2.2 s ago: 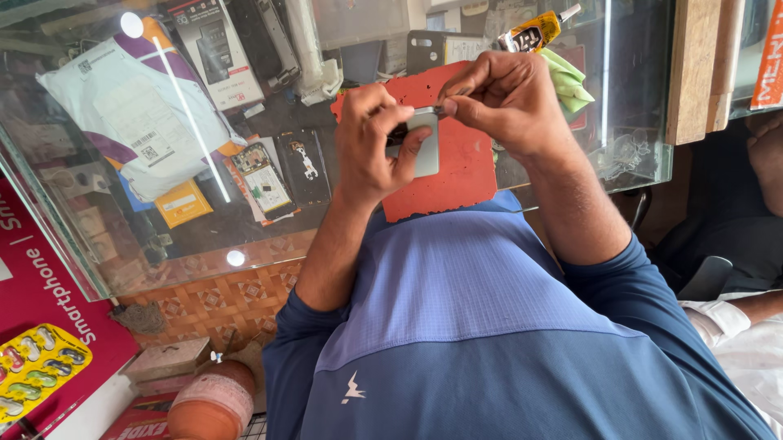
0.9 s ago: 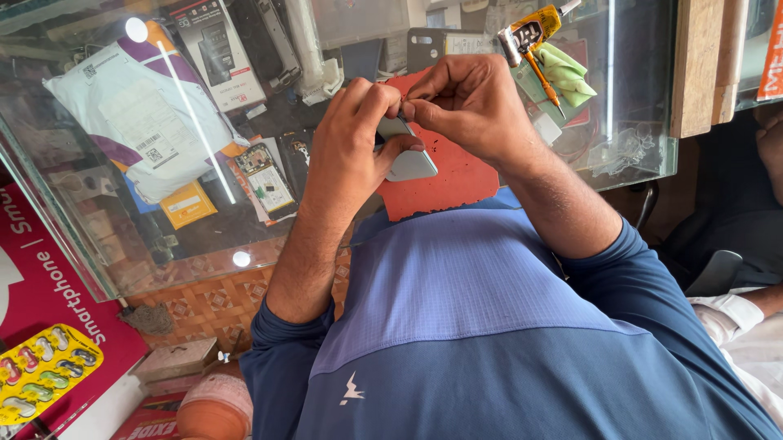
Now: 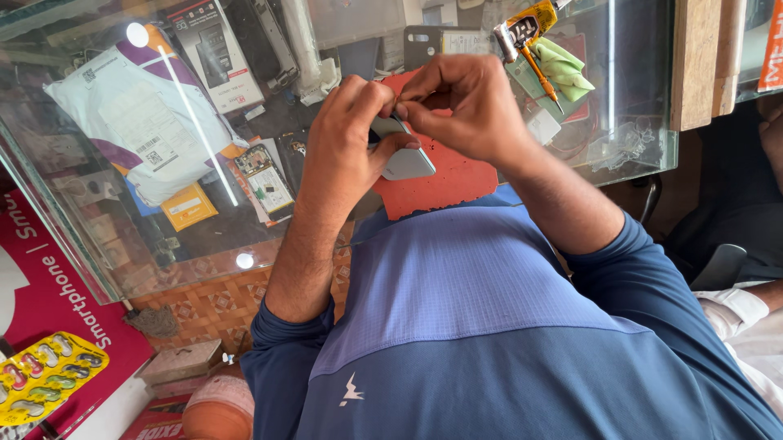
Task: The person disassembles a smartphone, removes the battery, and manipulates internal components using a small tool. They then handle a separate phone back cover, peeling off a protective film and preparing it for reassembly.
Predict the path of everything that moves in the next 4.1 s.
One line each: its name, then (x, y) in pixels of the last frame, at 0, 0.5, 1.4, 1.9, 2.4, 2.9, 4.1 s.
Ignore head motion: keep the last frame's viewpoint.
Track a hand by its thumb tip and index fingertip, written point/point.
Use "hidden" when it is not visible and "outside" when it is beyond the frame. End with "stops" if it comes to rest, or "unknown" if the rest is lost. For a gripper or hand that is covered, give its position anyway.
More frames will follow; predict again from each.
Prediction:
thin metal pry tool: (396, 110) (401, 117) (398, 114) (395, 118) (402, 121) (404, 126) (413, 150)
left hand: (423, 141)/(390, 109) (424, 144)/(393, 114) (415, 136)/(380, 106) (389, 109)/(370, 113) (399, 115)/(384, 116) (400, 119)/(385, 121) (402, 154)/(393, 152)
right hand: (406, 110)/(413, 100) (410, 114)/(416, 110) (409, 115)/(416, 109) (405, 126)/(414, 122) (414, 122)/(419, 116) (415, 123)/(420, 121) (426, 150)/(431, 144)

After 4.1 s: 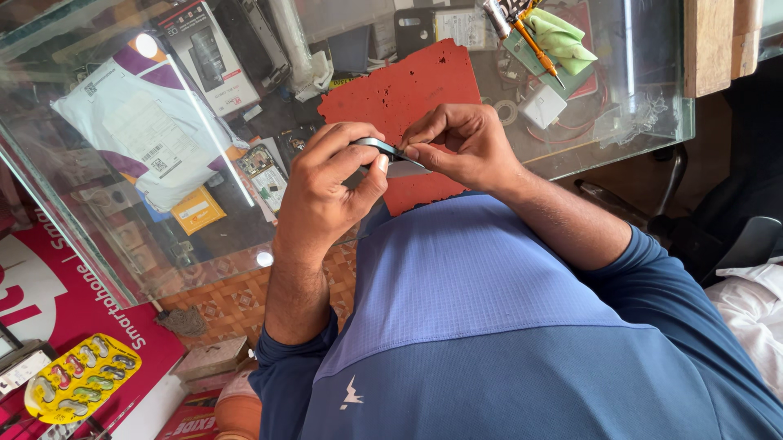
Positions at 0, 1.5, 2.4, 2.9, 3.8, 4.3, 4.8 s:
smartphone body: (382, 149) (386, 155) (388, 158) (380, 155) (374, 154) (368, 149) (362, 141)
pale green phone back cover: (394, 169) (393, 173) (392, 175) (389, 175) (381, 174) (369, 173) (368, 167)
thin metal pry tool: (401, 153) (396, 160) (394, 162) (399, 163) (410, 164) (426, 164) (428, 157)
left hand: (386, 160)/(378, 158) (384, 156)/(369, 167) (384, 152)/(373, 161) (382, 159)/(364, 170) (369, 166)/(363, 165) (363, 173)/(351, 154) (360, 174)/(350, 135)
right hand: (414, 152)/(419, 145) (411, 170)/(417, 163) (404, 176)/(414, 171) (411, 172)/(418, 168) (423, 170)/(428, 167) (432, 167)/(441, 166) (439, 159)/(446, 157)

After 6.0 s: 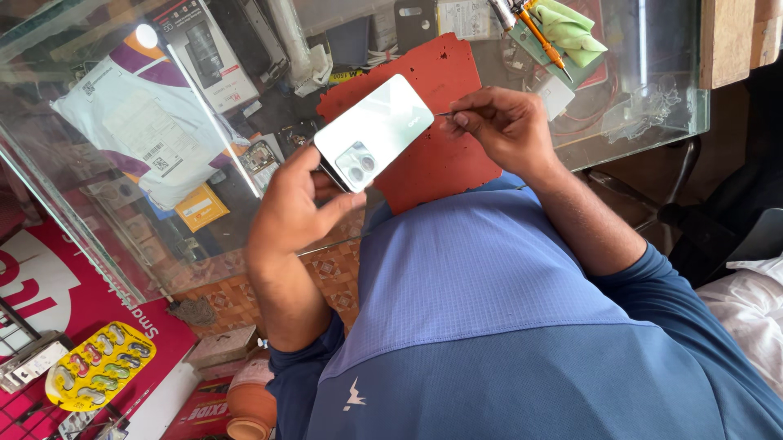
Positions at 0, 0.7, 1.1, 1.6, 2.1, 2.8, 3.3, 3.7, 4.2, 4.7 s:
smartphone body: (365, 142) (370, 117) (384, 124) (399, 128) (414, 134) (421, 146) (412, 153) (412, 153) (411, 139) (423, 146)
pale green phone back cover: (373, 132) (376, 89) (395, 89) (407, 90) (420, 96) (415, 93) (421, 71) (416, 40) (434, 29) (455, 30)
thin metal pry tool: (445, 115) (429, 111) (436, 122) (440, 120) hidden hidden (505, 79) (635, 17) hidden hidden
left hand: (364, 201)/(349, 143) (382, 113)/(360, 105) (402, 126)/(371, 116) (423, 137)/(383, 123) (439, 142)/(394, 98) (424, 155)/(415, 95) (393, 105)/(393, 83) (406, 84)/(385, 45) (443, 146)/(387, 96) (440, 154)/(405, 113)
right hand: (462, 115)/(457, 110) (440, 111)/(442, 106) (445, 122)/(449, 121) (449, 121)/(455, 123) (443, 129)/(453, 125) (459, 102)/(466, 106) (533, 71)/(540, 79) (654, 9)/outside (447, 55)/(469, 22) (477, 44)/(488, 26)

